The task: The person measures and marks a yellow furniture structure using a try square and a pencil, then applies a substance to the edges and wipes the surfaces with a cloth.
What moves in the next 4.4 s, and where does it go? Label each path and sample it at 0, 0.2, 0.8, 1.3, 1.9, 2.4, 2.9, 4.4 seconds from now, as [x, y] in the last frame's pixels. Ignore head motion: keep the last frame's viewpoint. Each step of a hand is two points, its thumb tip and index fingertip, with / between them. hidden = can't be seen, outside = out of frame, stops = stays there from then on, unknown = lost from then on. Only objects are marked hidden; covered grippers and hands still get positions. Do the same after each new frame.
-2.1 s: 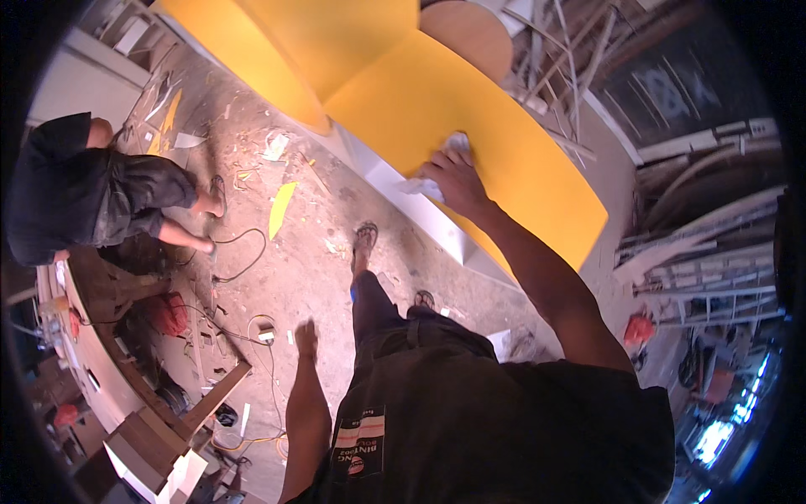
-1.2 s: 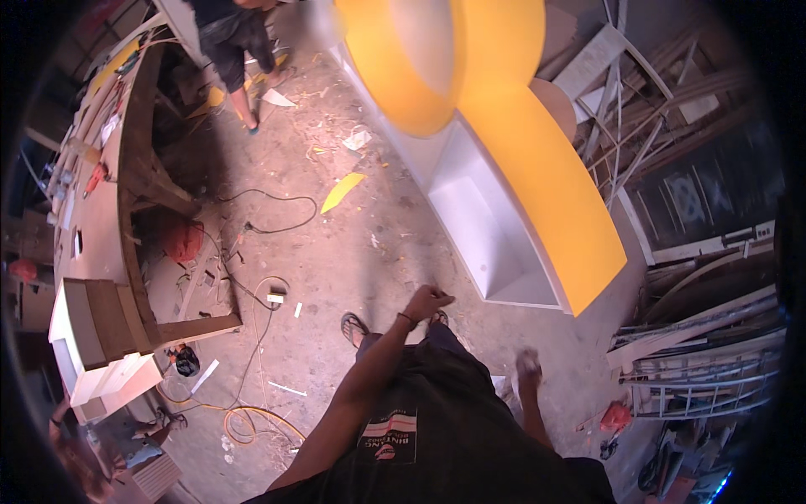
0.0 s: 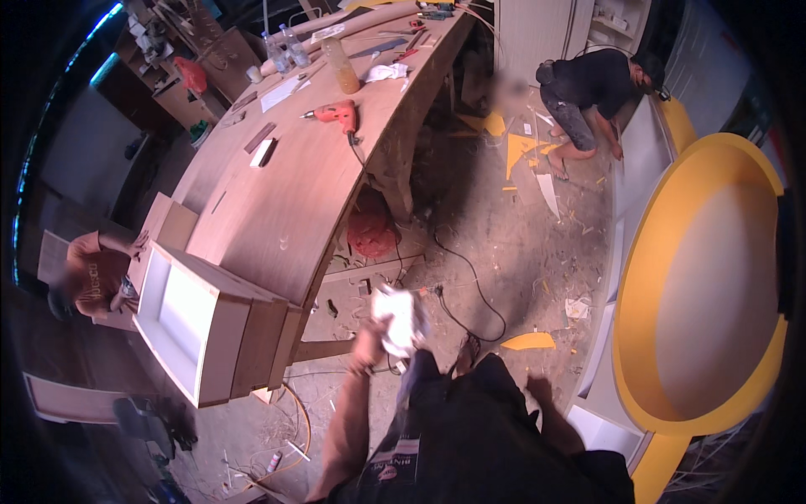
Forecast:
white wiping cloth: [398, 319] [306, 231] [271, 171] stops
try square with red and black handle: [392, 44] [392, 44] [392, 44] [392, 44] [392, 44] [390, 37] [401, 42] [582, 476]
left hand: [388, 315]/[395, 305] [292, 220]/[305, 215] [436, 172]/[435, 169] [457, 88]/[457, 89] [422, 42]/[409, 40] [415, 39]/[404, 38] [431, 14]/[423, 14] [585, 469]/[586, 462]
right hand: [525, 384]/[529, 385] [540, 281]/[541, 289] [537, 305]/[539, 312] [525, 157]/[527, 163] [525, 127]/[522, 132] [458, 215]/[460, 222] [471, 195]/[460, 205] [421, 329]/[420, 318]

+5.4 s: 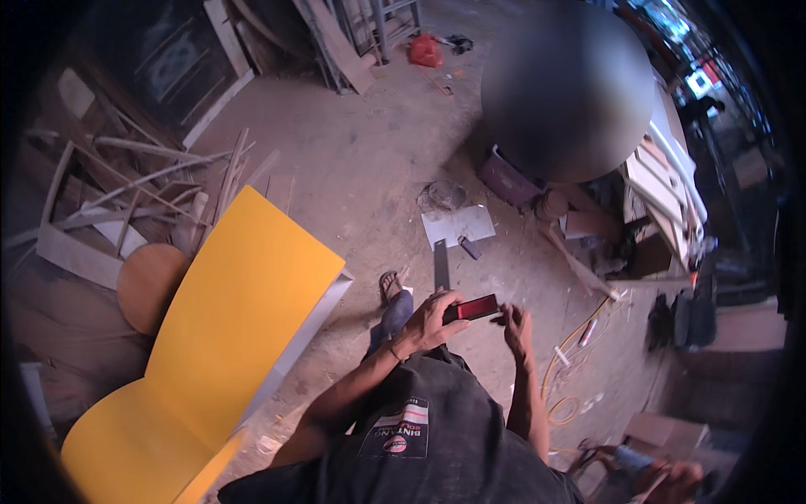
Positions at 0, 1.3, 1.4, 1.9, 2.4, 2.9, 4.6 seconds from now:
try square with red and black handle: [445, 285] [251, 78] [237, 82] [174, 119] [193, 160] [167, 199] [180, 172]
left hand: [468, 321]/[461, 305] [300, 87]/[283, 82] [280, 87]/[264, 79] [190, 167]/[166, 186] [239, 270]/[239, 303] [262, 277]/[264, 316] [249, 267]/[255, 302]
right hand: [505, 302]/[496, 306] [289, 79]/[279, 84] [266, 82]/[264, 99] [182, 122]/[186, 132] [210, 158]/[211, 156] [177, 200]/[183, 196] [192, 172]/[196, 165]

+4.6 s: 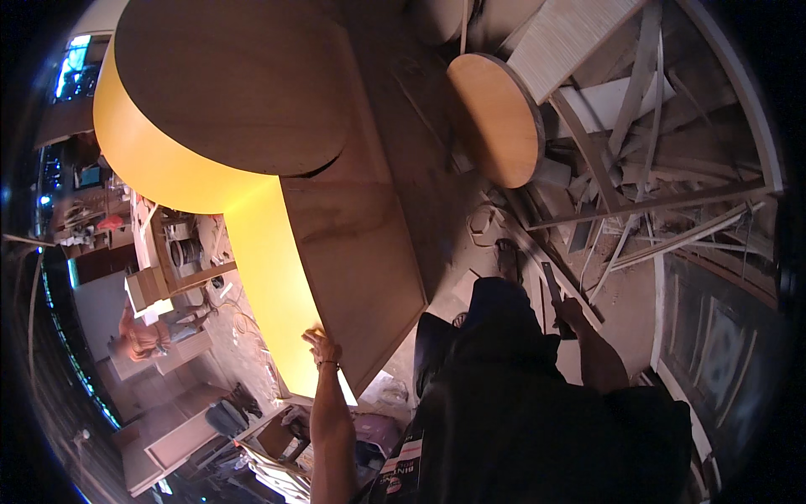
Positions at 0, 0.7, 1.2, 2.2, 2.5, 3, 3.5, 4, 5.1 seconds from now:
try square with red and black handle: [557, 300] [544, 242] [385, 321] [304, 328] [280, 365] [311, 395] [306, 392] stops
left hand: [334, 343]/[311, 328] [347, 344]/[324, 331] [366, 327]/[373, 308] [330, 372]/[333, 364] [345, 391]/[348, 397] [312, 381]/[316, 380] [292, 378]/[297, 370] [295, 376]/[300, 370] [293, 373]/[296, 365]
right hand: [553, 301]/[557, 310] [546, 248]/[552, 254] [416, 332]/[415, 312] [252, 283]/[260, 294] [223, 315]/[250, 334] [287, 420]/[295, 419] [301, 417]/[308, 411] [297, 416]/[307, 410] [296, 412]/[304, 406]

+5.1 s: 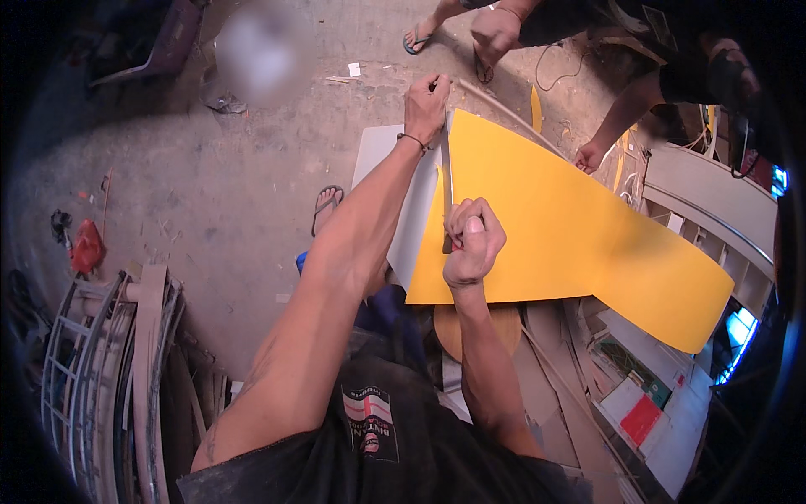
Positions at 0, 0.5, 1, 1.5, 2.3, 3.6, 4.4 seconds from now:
try square with red and black handle: [447, 189] [447, 196] [439, 198] [428, 216] [427, 267] [401, 294] [429, 314]
left hand: [445, 77]/[447, 84] [441, 90]/[427, 94] [440, 94]/[424, 100] [433, 119]/[420, 125] [427, 166]/[415, 170] [363, 187]/[366, 180] [404, 290]/[421, 284]
right hand: [472, 214]/[465, 231] [484, 224]/[471, 243] [475, 225]/[462, 242] [458, 257]/[448, 272] [451, 333]/[438, 341] [463, 381]/[448, 387] [517, 312]/[511, 320]

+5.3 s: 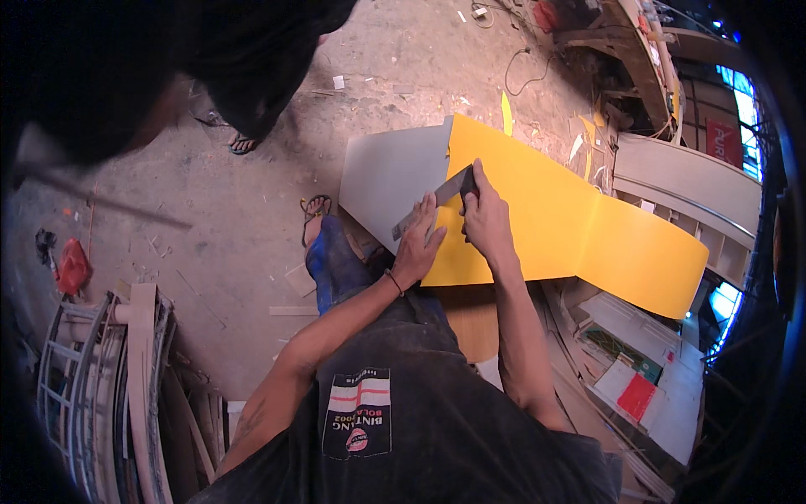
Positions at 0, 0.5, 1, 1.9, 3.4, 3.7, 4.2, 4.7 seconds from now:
try square with red and black handle: [447, 192] [448, 174] [454, 163] [452, 154] [515, 200] [601, 306] [540, 367] [523, 358]
left hand: [444, 228]/[430, 195] [446, 225]/[434, 186] [448, 219]/[438, 177] [449, 212]/[437, 166] [446, 148]/[428, 125] [453, 152]/[444, 122] [419, 270]/[409, 252] [415, 225]/[418, 226]
right hand: [473, 190]/[476, 156] [474, 173]/[471, 144] [483, 164]/[476, 138] [479, 144]/[463, 130] [580, 189]/[565, 162] [640, 340]/[630, 320] [550, 395]/[549, 383] [502, 375]/[503, 369]

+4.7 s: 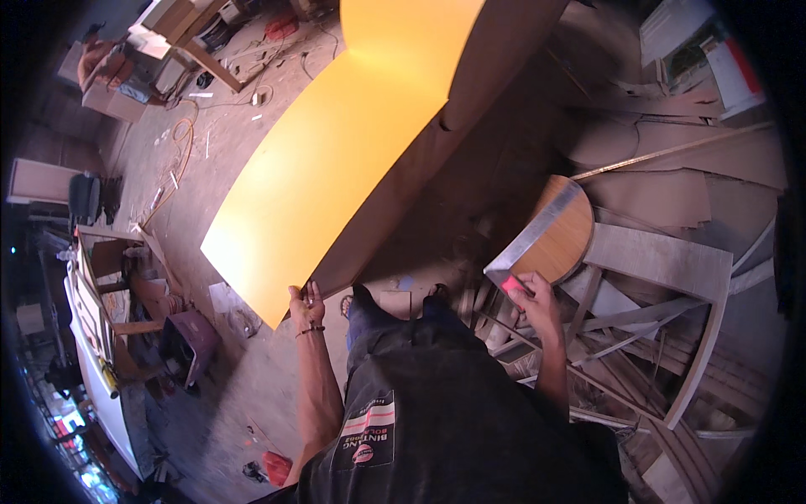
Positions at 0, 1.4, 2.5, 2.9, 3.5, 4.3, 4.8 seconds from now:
try square with red and black handle: [525, 239] [313, 200] [332, 236] [342, 225] [355, 211] [386, 178] [404, 165]
left hand: [287, 287]/[297, 280] [323, 273]/[328, 272] [309, 295]/[311, 284] [313, 279]/[316, 269] [324, 262]/[330, 255] [352, 227]/[356, 222] [369, 217]/[370, 215]
right hand: [514, 291]/[516, 280] [335, 131]/[367, 142] [340, 228]/[348, 209] [337, 217]/[352, 193] [350, 195]/[367, 177] [401, 150]/[409, 134] [414, 139]/[422, 126]

